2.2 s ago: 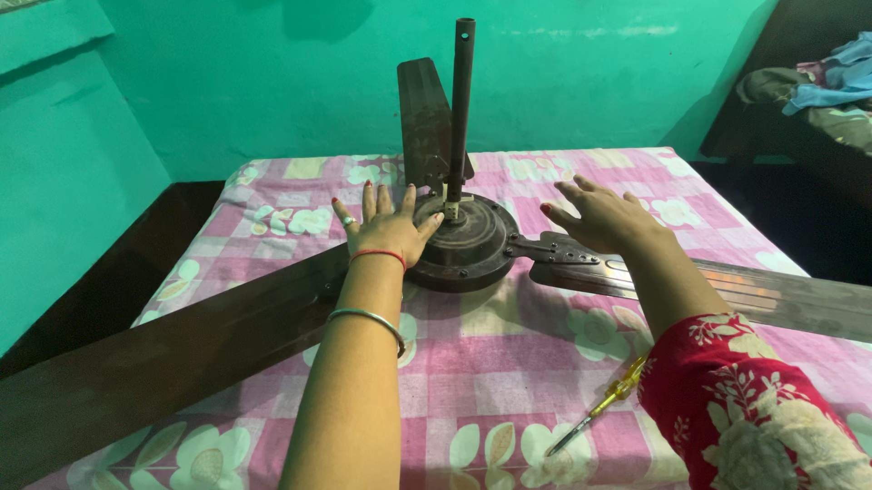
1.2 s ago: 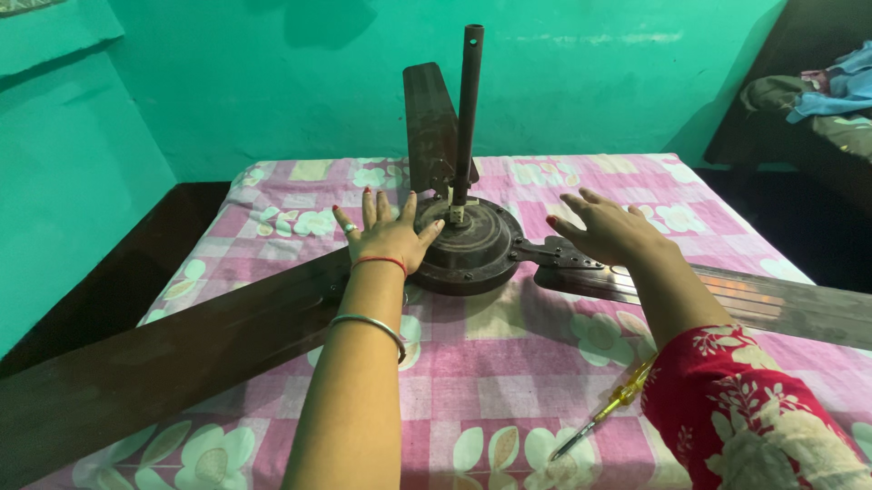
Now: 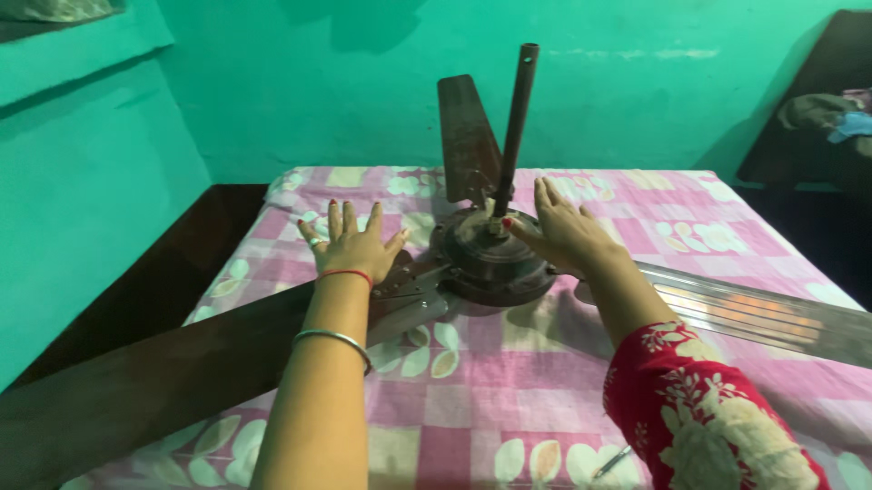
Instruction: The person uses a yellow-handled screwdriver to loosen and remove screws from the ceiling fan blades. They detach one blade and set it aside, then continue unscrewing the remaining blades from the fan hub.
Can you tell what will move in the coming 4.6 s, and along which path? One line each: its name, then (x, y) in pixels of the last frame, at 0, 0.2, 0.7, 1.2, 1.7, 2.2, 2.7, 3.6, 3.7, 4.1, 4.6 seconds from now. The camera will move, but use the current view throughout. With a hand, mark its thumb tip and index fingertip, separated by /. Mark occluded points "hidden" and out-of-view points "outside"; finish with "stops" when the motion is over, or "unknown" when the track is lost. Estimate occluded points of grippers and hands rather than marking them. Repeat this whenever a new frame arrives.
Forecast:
yellow-handled screwdriver: (662, 410) (662, 410) (662, 410) (662, 410) (662, 410) (662, 410) (662, 410) (666, 389) (639, 366) (517, 314) (528, 161)
left hand: (405, 235)/(375, 203) (362, 237)/(330, 210) (410, 231)/(377, 199) (497, 253)/(459, 223) (507, 258)/(472, 230) (525, 276)/(506, 243) (559, 306)/(569, 289) (645, 404)/(647, 387) (614, 376)/(618, 363) (494, 323)/(492, 315) (540, 175)/(526, 85)
right hand: (508, 225)/(542, 176) (482, 230)/(524, 185) (593, 253)/(633, 216) (631, 272)/(662, 250) (542, 298)/(563, 241) (561, 305)/(563, 240) (561, 306)/(564, 240) (562, 283)/(561, 246) (561, 285)/(559, 245) (555, 295)/(559, 244) (553, 304)/(557, 247)

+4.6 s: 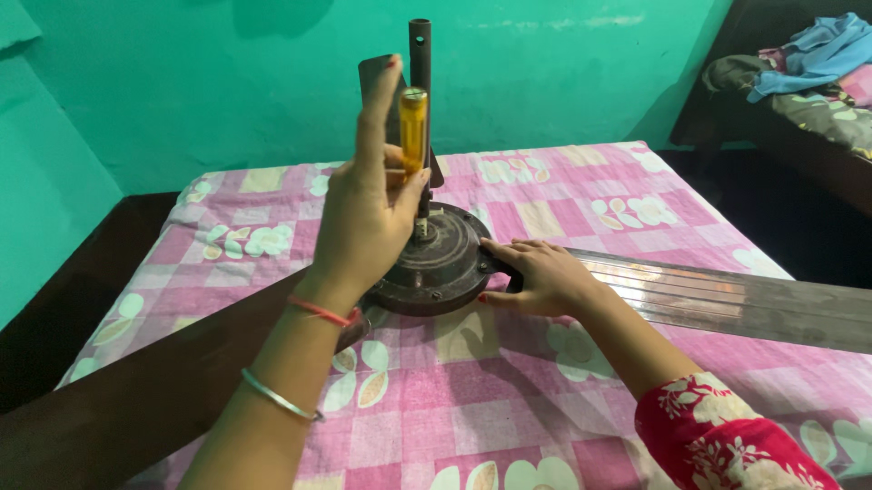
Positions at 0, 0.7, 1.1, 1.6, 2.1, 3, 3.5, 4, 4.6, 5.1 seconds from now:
yellow-handled screwdriver: (413, 157) (462, 157) (470, 165) (474, 162) (478, 160) (482, 158) (486, 151) (489, 152) (485, 141) (480, 145)
left hand: (435, 169)/(390, 63) (479, 161)/(466, 82) (501, 180)/(470, 85) (488, 181)/(475, 90) (495, 178)/(482, 91) (498, 177)/(485, 87) (499, 151)/(496, 82) (509, 151)/(502, 80) (502, 142)/(495, 76) (498, 143)/(491, 76)
right hand: (480, 302)/(481, 237) (481, 289)/(482, 235) (478, 288)/(488, 235) (478, 289)/(480, 231) (478, 290)/(485, 236) (481, 295)/(485, 235) (506, 322)/(500, 242) (519, 315)/(502, 244) (507, 318)/(495, 236) (506, 319)/(496, 237)

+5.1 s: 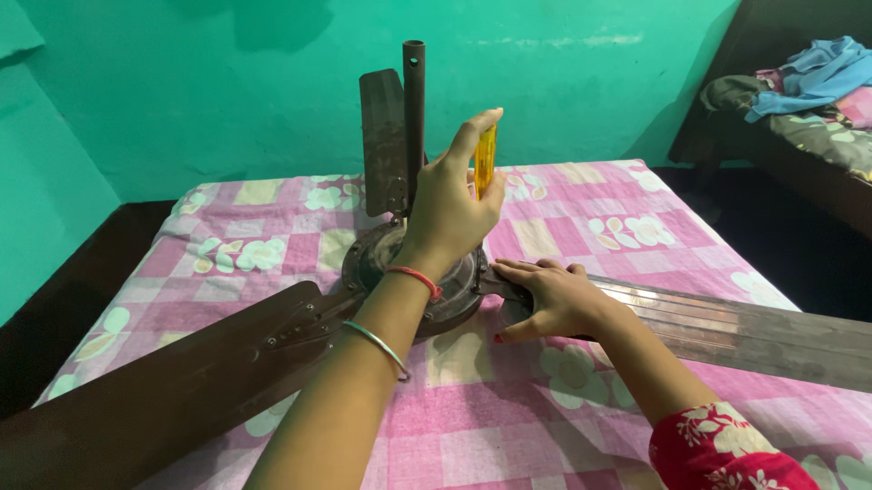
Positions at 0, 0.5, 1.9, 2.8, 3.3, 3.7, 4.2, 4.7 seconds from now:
yellow-handled screwdriver: (484, 174) (496, 177) (488, 183) (502, 172) (493, 181) stops
left hand: (501, 171)/(496, 106) (518, 181)/(505, 117) (503, 188)/(497, 114) (510, 167)/(525, 107) (512, 174)/(512, 113) (513, 180)/(504, 118) (507, 179)/(510, 110) (503, 179)/(506, 111)

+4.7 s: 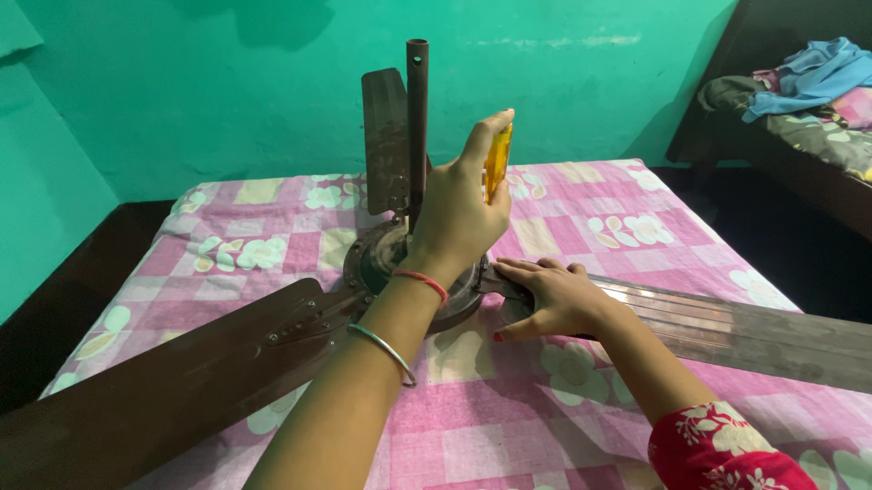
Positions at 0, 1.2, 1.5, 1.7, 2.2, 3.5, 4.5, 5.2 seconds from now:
left hand: (505, 177)/(508, 110) (507, 177)/(508, 107) (512, 182)/(504, 110) (505, 174)/(511, 109) (519, 173)/(517, 113) (525, 179)/(524, 112) (513, 170)/(527, 104) (512, 167)/(519, 100)

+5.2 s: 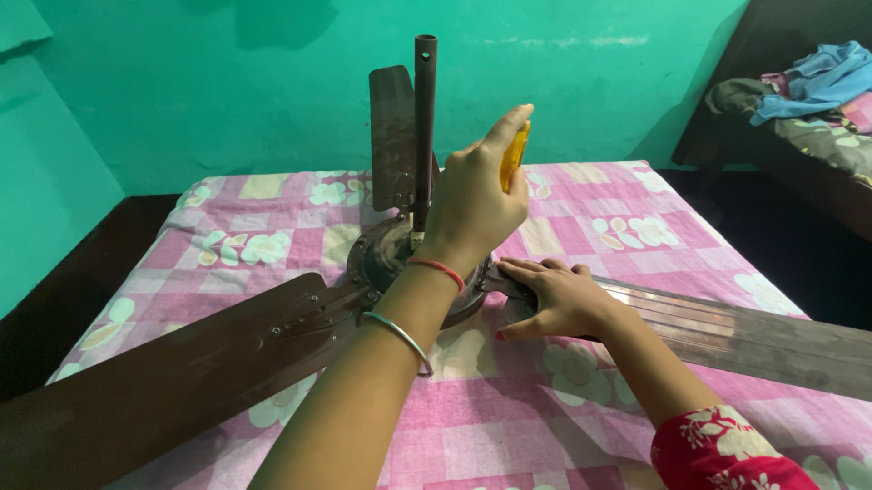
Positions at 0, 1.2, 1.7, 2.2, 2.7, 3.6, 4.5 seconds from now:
left hand: (520, 165)/(529, 97) (545, 163)/(539, 102) (529, 168)/(535, 106) (519, 163)/(532, 98) (536, 173)/(532, 105) (527, 168)/(537, 98) (533, 175)/(545, 107)

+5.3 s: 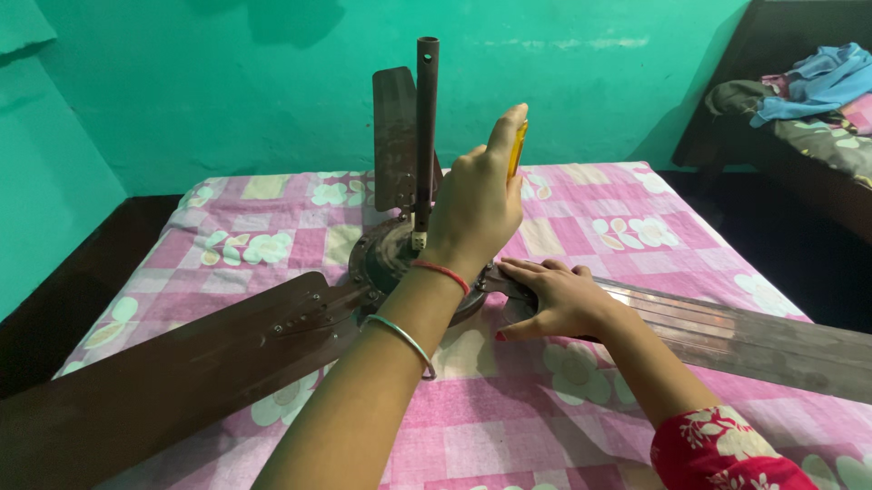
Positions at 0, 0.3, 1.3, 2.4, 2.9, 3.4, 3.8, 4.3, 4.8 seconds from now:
left hand: (520, 174)/(520, 102) (533, 178)/(529, 106) (524, 158)/(532, 99) (525, 176)/(529, 108) (527, 171)/(531, 107) (522, 168)/(533, 103) (538, 178)/(539, 109) (528, 174)/(527, 109) (529, 171)/(539, 106)
right hand: (508, 345)/(502, 263) (508, 346)/(503, 263) (523, 345)/(513, 264) stops

